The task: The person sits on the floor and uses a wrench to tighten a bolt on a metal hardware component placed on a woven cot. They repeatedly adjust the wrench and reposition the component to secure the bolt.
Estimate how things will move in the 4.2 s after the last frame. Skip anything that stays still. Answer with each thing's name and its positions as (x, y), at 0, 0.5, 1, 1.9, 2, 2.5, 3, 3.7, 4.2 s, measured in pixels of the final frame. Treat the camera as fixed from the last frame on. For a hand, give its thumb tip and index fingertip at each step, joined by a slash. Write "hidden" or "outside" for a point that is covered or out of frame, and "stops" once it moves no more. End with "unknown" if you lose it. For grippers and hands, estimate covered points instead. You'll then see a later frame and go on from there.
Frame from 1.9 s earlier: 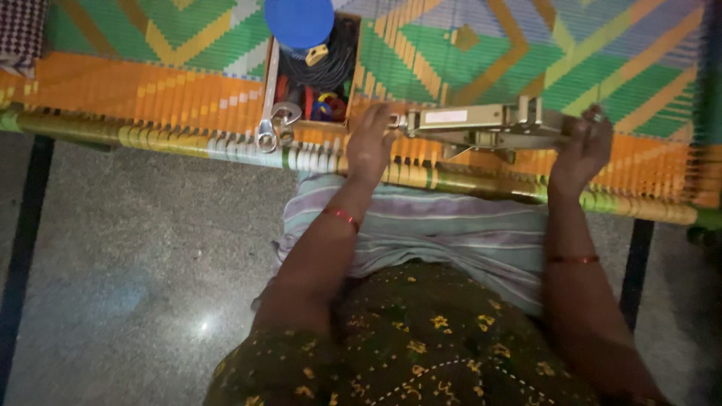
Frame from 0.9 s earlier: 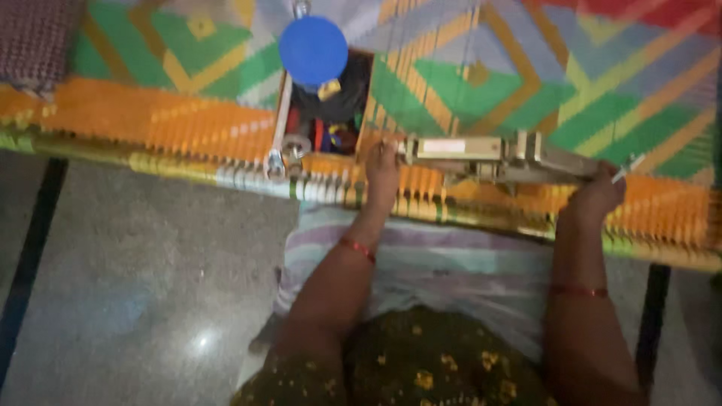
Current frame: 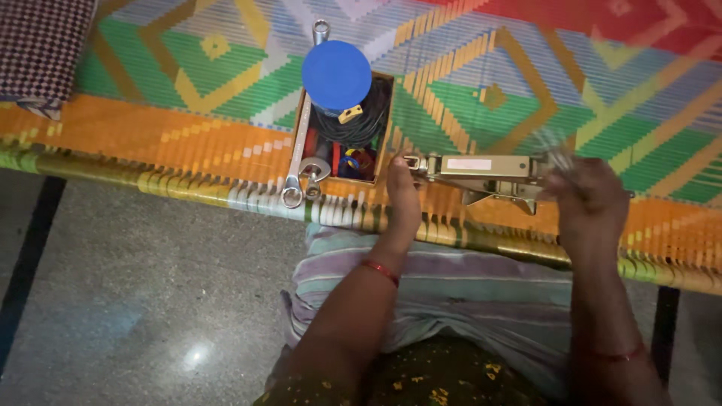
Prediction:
small flat silver wrench: (558, 158) (475, 127) (452, 134) (437, 138) (437, 137) (442, 149) (452, 163) (465, 180) (461, 183)
right hand: (562, 184)/(562, 174) (482, 124)/(484, 115) (461, 122)/(455, 107) (433, 145)/(428, 108) (432, 143)/(430, 114) (444, 139)/(434, 132) (449, 166)/(442, 154) (482, 181)/(486, 174) (475, 185)/(478, 180)

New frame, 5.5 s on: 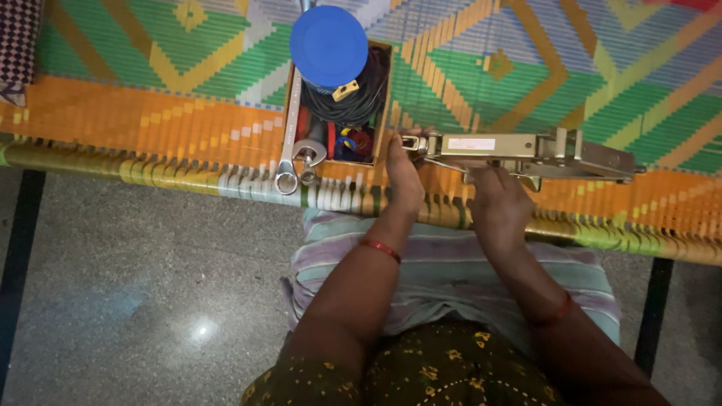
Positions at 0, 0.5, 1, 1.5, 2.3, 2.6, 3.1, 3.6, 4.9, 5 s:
small flat silver wrench: (451, 167) (462, 167) (461, 181) (456, 184) (456, 178) (462, 167) (476, 162) (473, 164) (450, 169) (449, 171)
left hand: (394, 137)/(414, 132) (395, 135)/(413, 133) (397, 141)/(414, 134) (403, 137)/(411, 131) (403, 136)/(407, 131) (391, 138)/(396, 123) (402, 140)/(403, 126) (401, 139)/(403, 137) (391, 136)/(409, 134) (392, 137)/(408, 133)
right hand: (476, 189)/(476, 177) (493, 178)/(485, 176) (475, 192)/(483, 187) (476, 181)/(474, 178) (479, 172)/(474, 171) (480, 174)/(485, 162) (497, 165)/(500, 154) (491, 168)/(494, 157) (464, 174)/(470, 171) (459, 177)/(466, 174)

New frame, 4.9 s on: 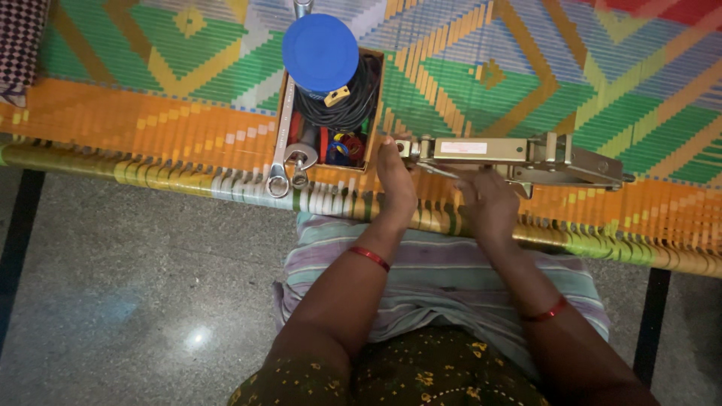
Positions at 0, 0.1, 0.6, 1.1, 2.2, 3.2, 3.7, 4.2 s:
small flat silver wrench: (444, 173) (443, 175) (451, 170) (449, 168) (452, 173) (438, 168) (425, 166) (427, 167)
right hand: (457, 178)/(464, 175) (453, 181)/(460, 178) (469, 176)/(471, 178) (466, 173)/(469, 176) (467, 179)/(468, 177) (458, 181)/(453, 166) (448, 184)/(438, 166) (452, 187)/(442, 164)

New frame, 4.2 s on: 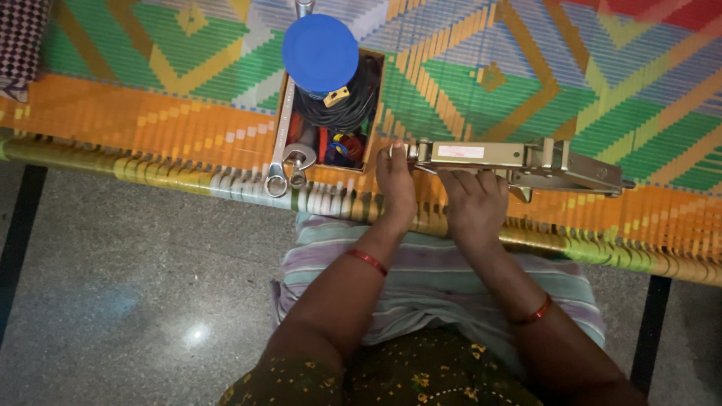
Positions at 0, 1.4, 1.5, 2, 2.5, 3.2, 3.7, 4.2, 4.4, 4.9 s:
small flat silver wrench: (428, 170) (482, 157) (483, 156) (453, 170) (440, 169) (442, 171) (441, 172) (439, 170) (439, 171) (459, 179)
right hand: (453, 191)/(443, 167) (496, 168)/(497, 153) (494, 166)/(495, 153) (479, 179)/(469, 173) (470, 183)/(457, 171) (454, 181)/(459, 178) (454, 181)/(455, 179) (458, 188)/(454, 180) (454, 182)/(454, 182) (460, 183)/(464, 183)

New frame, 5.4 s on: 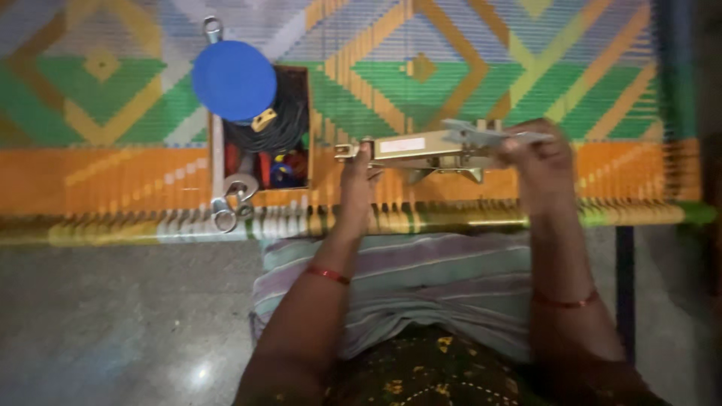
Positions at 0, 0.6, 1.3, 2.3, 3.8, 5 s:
metal scissor jack: (457, 150) (450, 145) (451, 144) (449, 145) (443, 142) (438, 149)
small flat silver wrench: (496, 136) (596, 143) (576, 153) (577, 150) (586, 135) (590, 118)
left hand: (365, 149)/(376, 149) (352, 149)/(356, 146) (357, 144)/(361, 141) (356, 144)/(360, 142) (354, 143)/(363, 139) (351, 146)/(358, 146)
right hand: (508, 139)/(511, 134) (629, 125)/(638, 137) (618, 121)/(610, 134) (591, 124)/(614, 134) (569, 128)/(599, 131) (594, 92)/(627, 95)

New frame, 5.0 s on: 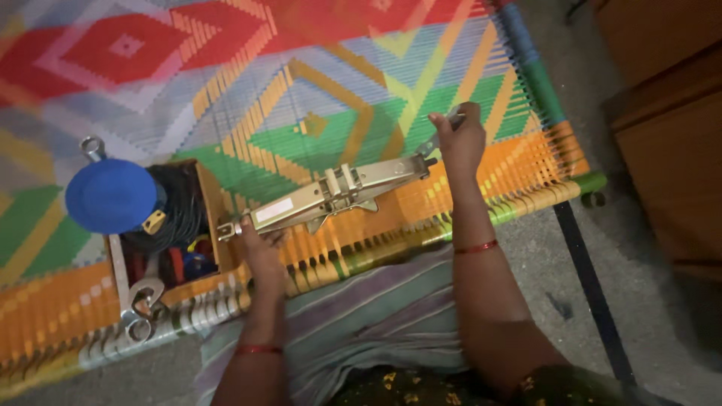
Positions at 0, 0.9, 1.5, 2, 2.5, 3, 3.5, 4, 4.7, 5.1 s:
small flat silver wrench: (439, 135) (410, 143) (410, 151) (438, 137) (422, 142) (434, 143) (439, 155) (435, 153) (425, 143) (414, 147)
left hand: (244, 220)/(256, 214) (295, 220)/(265, 196) (295, 220)/(267, 195) (286, 217)/(265, 195) stops
right hand: (432, 114)/(458, 109) (404, 134)/(413, 124) (413, 134)/(426, 133) (446, 120)/(450, 123) (417, 127)/(429, 126) (444, 121)/(447, 120) (454, 140)/(448, 145) (447, 136)/(448, 127) (424, 127)/(430, 111) (421, 137)/(395, 118)

